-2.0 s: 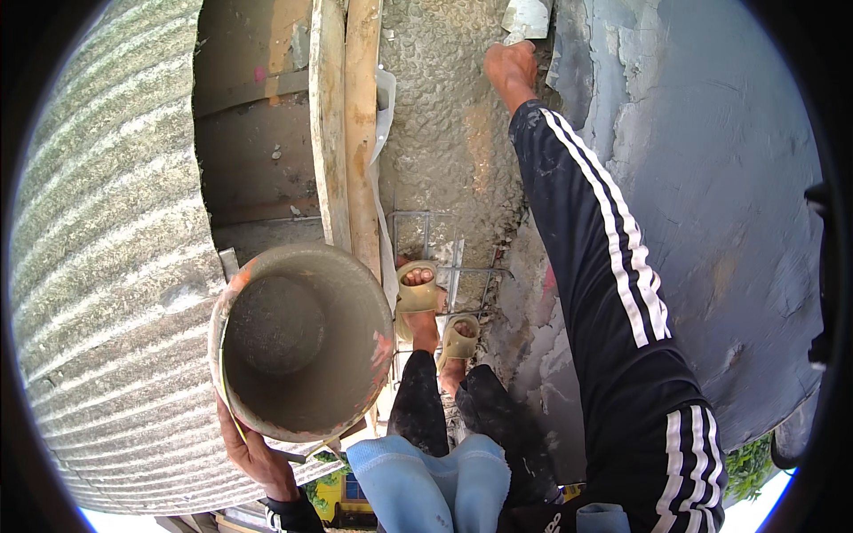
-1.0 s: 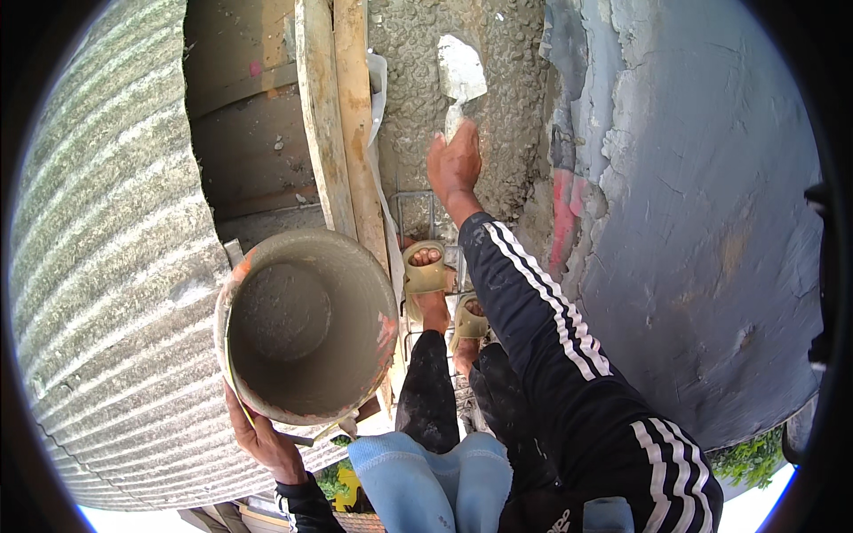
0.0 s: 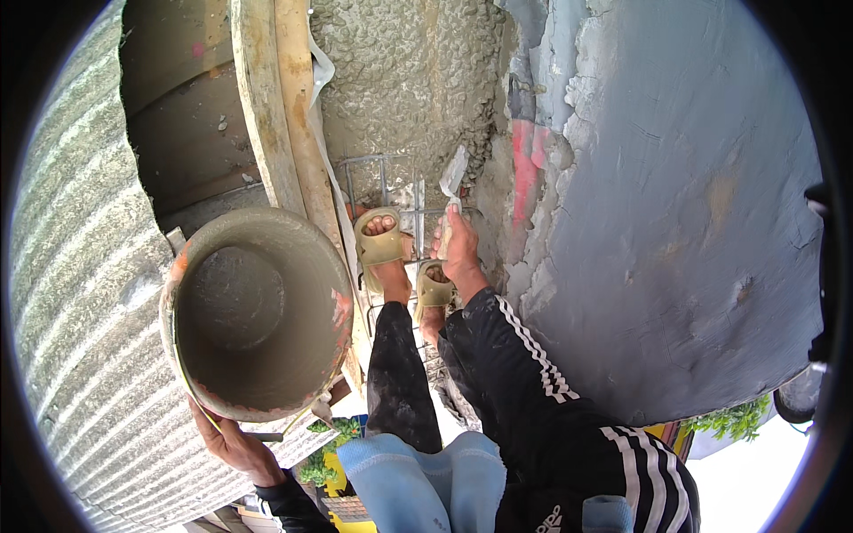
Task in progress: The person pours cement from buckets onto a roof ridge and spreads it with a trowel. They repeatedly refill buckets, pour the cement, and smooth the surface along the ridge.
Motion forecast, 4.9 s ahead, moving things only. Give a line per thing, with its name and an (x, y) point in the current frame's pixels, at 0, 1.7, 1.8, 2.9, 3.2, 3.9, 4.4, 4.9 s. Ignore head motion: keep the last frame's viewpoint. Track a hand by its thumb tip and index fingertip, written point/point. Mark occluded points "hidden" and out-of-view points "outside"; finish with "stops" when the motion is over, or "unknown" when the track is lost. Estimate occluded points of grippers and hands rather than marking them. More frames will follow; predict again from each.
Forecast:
orange bucket with green handle: (257, 314) (266, 330) (267, 331) (287, 457) (307, 497) (346, 477) (400, 474) (455, 510)
metal trowel: (453, 181) (471, 211) (471, 214) (453, 219) (453, 219) (453, 219) (453, 219) hidden
left hand: (218, 412)/(191, 390) (260, 445)/(241, 412) (262, 447)/(242, 414) (321, 487)/(310, 486) (341, 506)/(328, 503) (382, 498)/(379, 495) (427, 487)/(421, 479) (476, 506)/(481, 502)
right hand: (446, 208)/(434, 224) (454, 246)/(467, 253) (458, 250)/(469, 258) (785, 409)/(790, 408) (787, 401)/(789, 404) unknown

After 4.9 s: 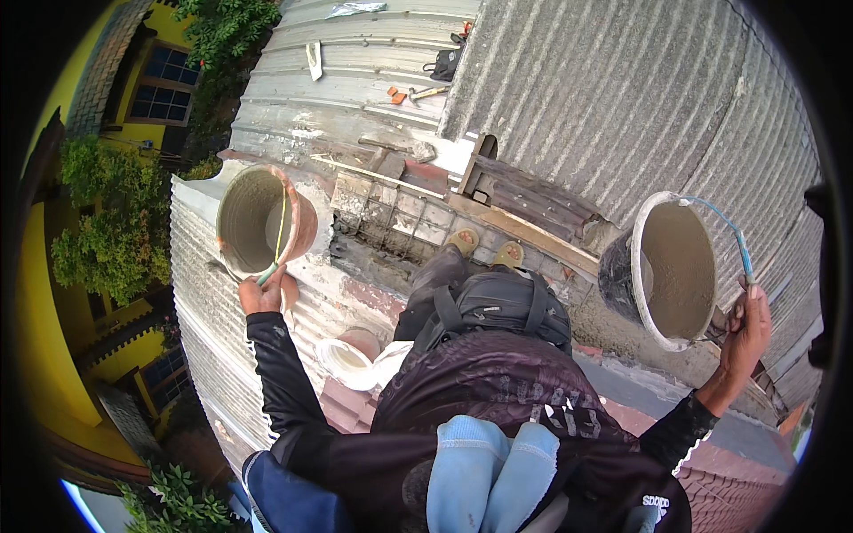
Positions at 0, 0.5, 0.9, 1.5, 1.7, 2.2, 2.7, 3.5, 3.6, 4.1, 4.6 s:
orange bucket with green handle: (264, 223) (283, 293) (302, 294) (289, 304) (278, 303) (255, 299) (205, 258) (204, 256) (207, 251) (188, 243) (178, 226)
black bucket with blue handle: (662, 270) (611, 162) (460, 124) (383, 111) (412, 109) (421, 111) (360, 89) (355, 87) (345, 87) (293, 78) (262, 51)
left hand: (281, 267)/(274, 272) (295, 343)/(296, 335) (315, 343)/(316, 336) (303, 353)/(305, 340) (293, 351)/(294, 341) (269, 344)/(269, 340) (220, 295)/(220, 291) (208, 292)/(211, 286) (209, 288)/(213, 283) (187, 276)/(191, 272) (182, 253)/(186, 250)
right hand: (756, 292)/(745, 282) (691, 140)/(679, 144) (500, 50)/(499, 60) (396, 58)/(406, 68) (420, 60)/(434, 68) (426, 59)/(434, 62) (369, 37)/(376, 40) (354, 56)/(359, 59) (344, 56)/(348, 59) (292, 50)/(294, 53) (251, 17)/(255, 20)

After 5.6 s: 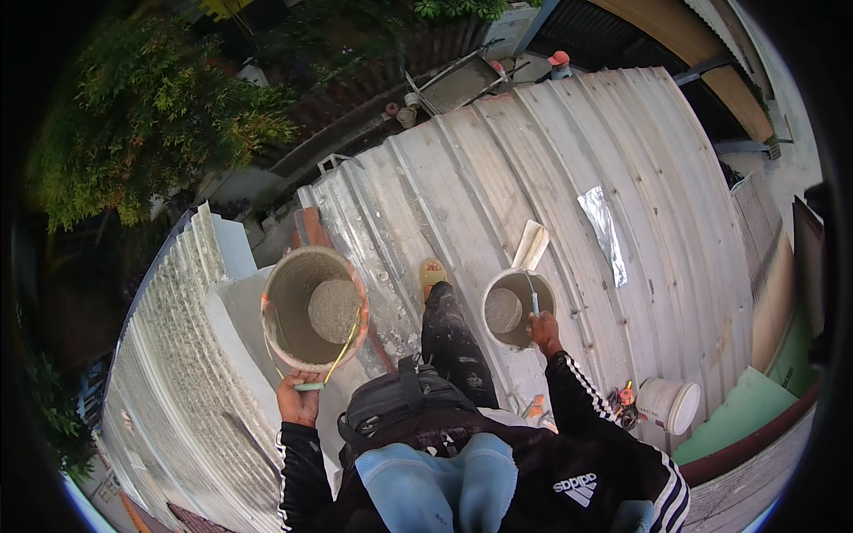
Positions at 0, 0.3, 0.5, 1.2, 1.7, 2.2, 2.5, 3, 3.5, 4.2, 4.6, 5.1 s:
orange bucket with green handle: (315, 309) (342, 298) (345, 305) (376, 275) (428, 212) (486, 162) (493, 148) (494, 150) (498, 149) (491, 148) stops
black bucket with blue handle: (517, 309) (492, 195) (465, 160) (429, 145) stops
left hand: (297, 382)/(308, 357) (317, 358)/(321, 341) (326, 364)/(324, 348) (356, 316)/(359, 308) (413, 246)/(406, 247) (231, 311)/(196, 318) (230, 331)/(199, 343) (222, 322)/(198, 338) (224, 297)/(195, 308) (231, 293)/(221, 280) (236, 287)/(227, 278) (231, 282)/(222, 280)
right hand: (531, 312)/(533, 321) (497, 208)/(503, 213) (469, 166)/(476, 166) (430, 163)/(434, 155) (424, 249)/(426, 242) (497, 169)/(501, 165) (512, 147)/(515, 142) (518, 142)/(523, 141) (516, 147)/(530, 138) (428, 252)/(440, 237) (374, 279)/(389, 268) (369, 288)/(383, 280)

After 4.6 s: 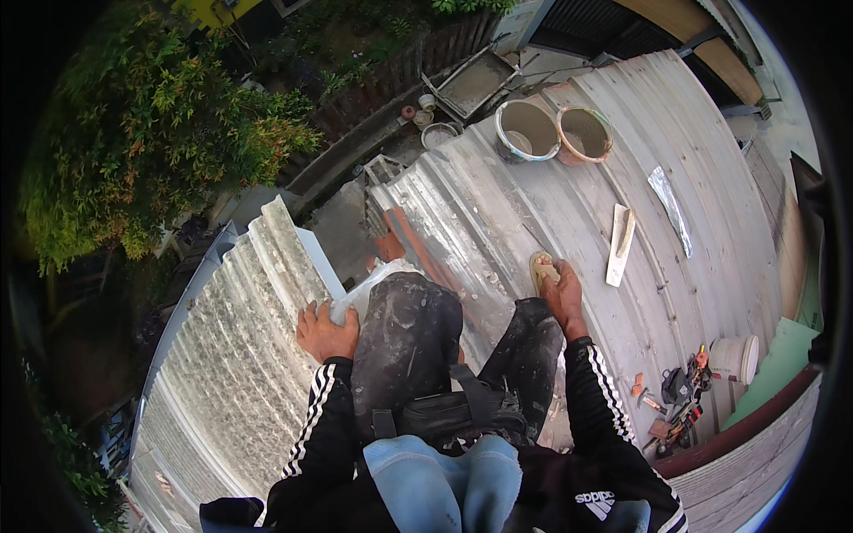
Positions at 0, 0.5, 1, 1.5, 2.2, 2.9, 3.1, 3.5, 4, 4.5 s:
pale cement-coated bucket with wire handle: (439, 136) (439, 136) (439, 136) (439, 136) (354, 118) (359, 127) (377, 123) (515, 174) (603, 280) (609, 355)
left hand: (348, 312)/(327, 303) (338, 306)/(316, 306) (334, 314)/(318, 310) (336, 319)/(320, 314) (337, 319)/(317, 317) (339, 321)/(319, 318) (335, 329)/(317, 325) (319, 315)/(306, 314) (293, 312)/(286, 310) (292, 292)/(281, 285)
right hand: (546, 274)/(556, 259) (549, 284)/(555, 274) (477, 162)/(481, 157) (463, 175)/(463, 177) (369, 132)/(377, 135) (362, 123)/(368, 128) (386, 123)/(389, 131) (499, 157)/(502, 171) (625, 298)/(626, 307) (636, 366)/(634, 373)

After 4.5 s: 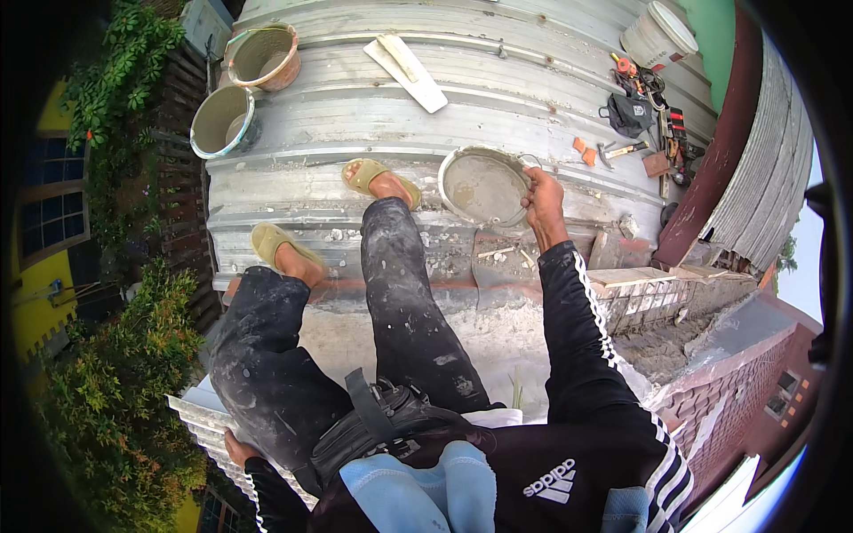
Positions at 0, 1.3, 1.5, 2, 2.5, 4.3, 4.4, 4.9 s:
olive green bucket with wire handle: hidden hidden hidden hidden hidden (146, 275) (146, 275) (151, 293)
left hand: (228, 431)/(226, 429) (238, 417)/(224, 418) (233, 412)/(228, 425) (236, 414)/(233, 422) (236, 417)/(234, 423) (253, 424)/(240, 429) stops
right hand: (526, 167)/(534, 176) (502, 215)/(530, 204) (408, 274)/(427, 237) (370, 275)/(386, 244) (372, 265)/(386, 233) (195, 253)/(203, 239) (189, 258)/(197, 252) (166, 281)/(172, 269)

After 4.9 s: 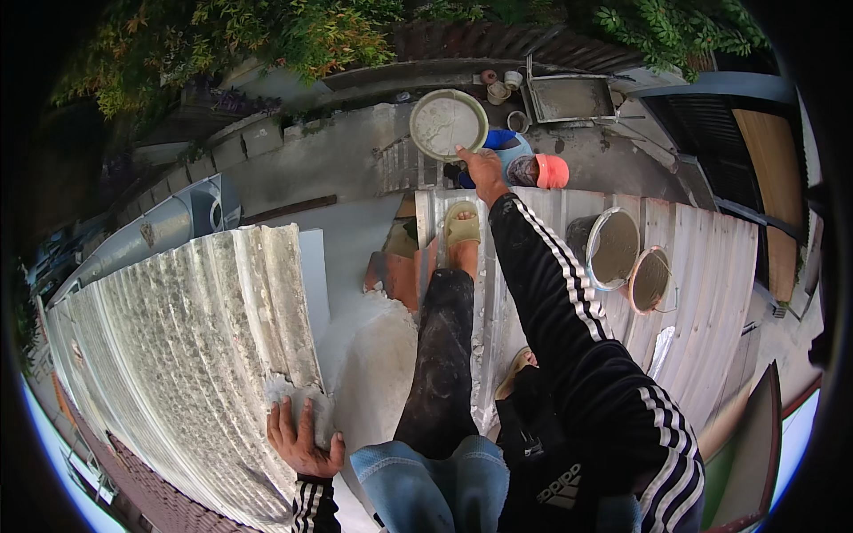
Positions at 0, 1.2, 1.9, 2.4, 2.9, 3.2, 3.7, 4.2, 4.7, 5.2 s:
olive green bucket with wire handle: (448, 125) (597, 486) outside outside outside outside outside outside outside outside
left hand: (337, 431)/(305, 402) (323, 405)/(299, 382) (332, 360)/(314, 326) (525, 400)/(518, 341) (725, 446)/(747, 356) (693, 438)/(704, 382) (651, 460)/(678, 420) (444, 355)/(443, 325) (442, 443)/(457, 415) (480, 431)/(490, 413)
right hand: (456, 146)/(466, 149) (563, 444)/(562, 438) outside outside outside outside outside outside stops

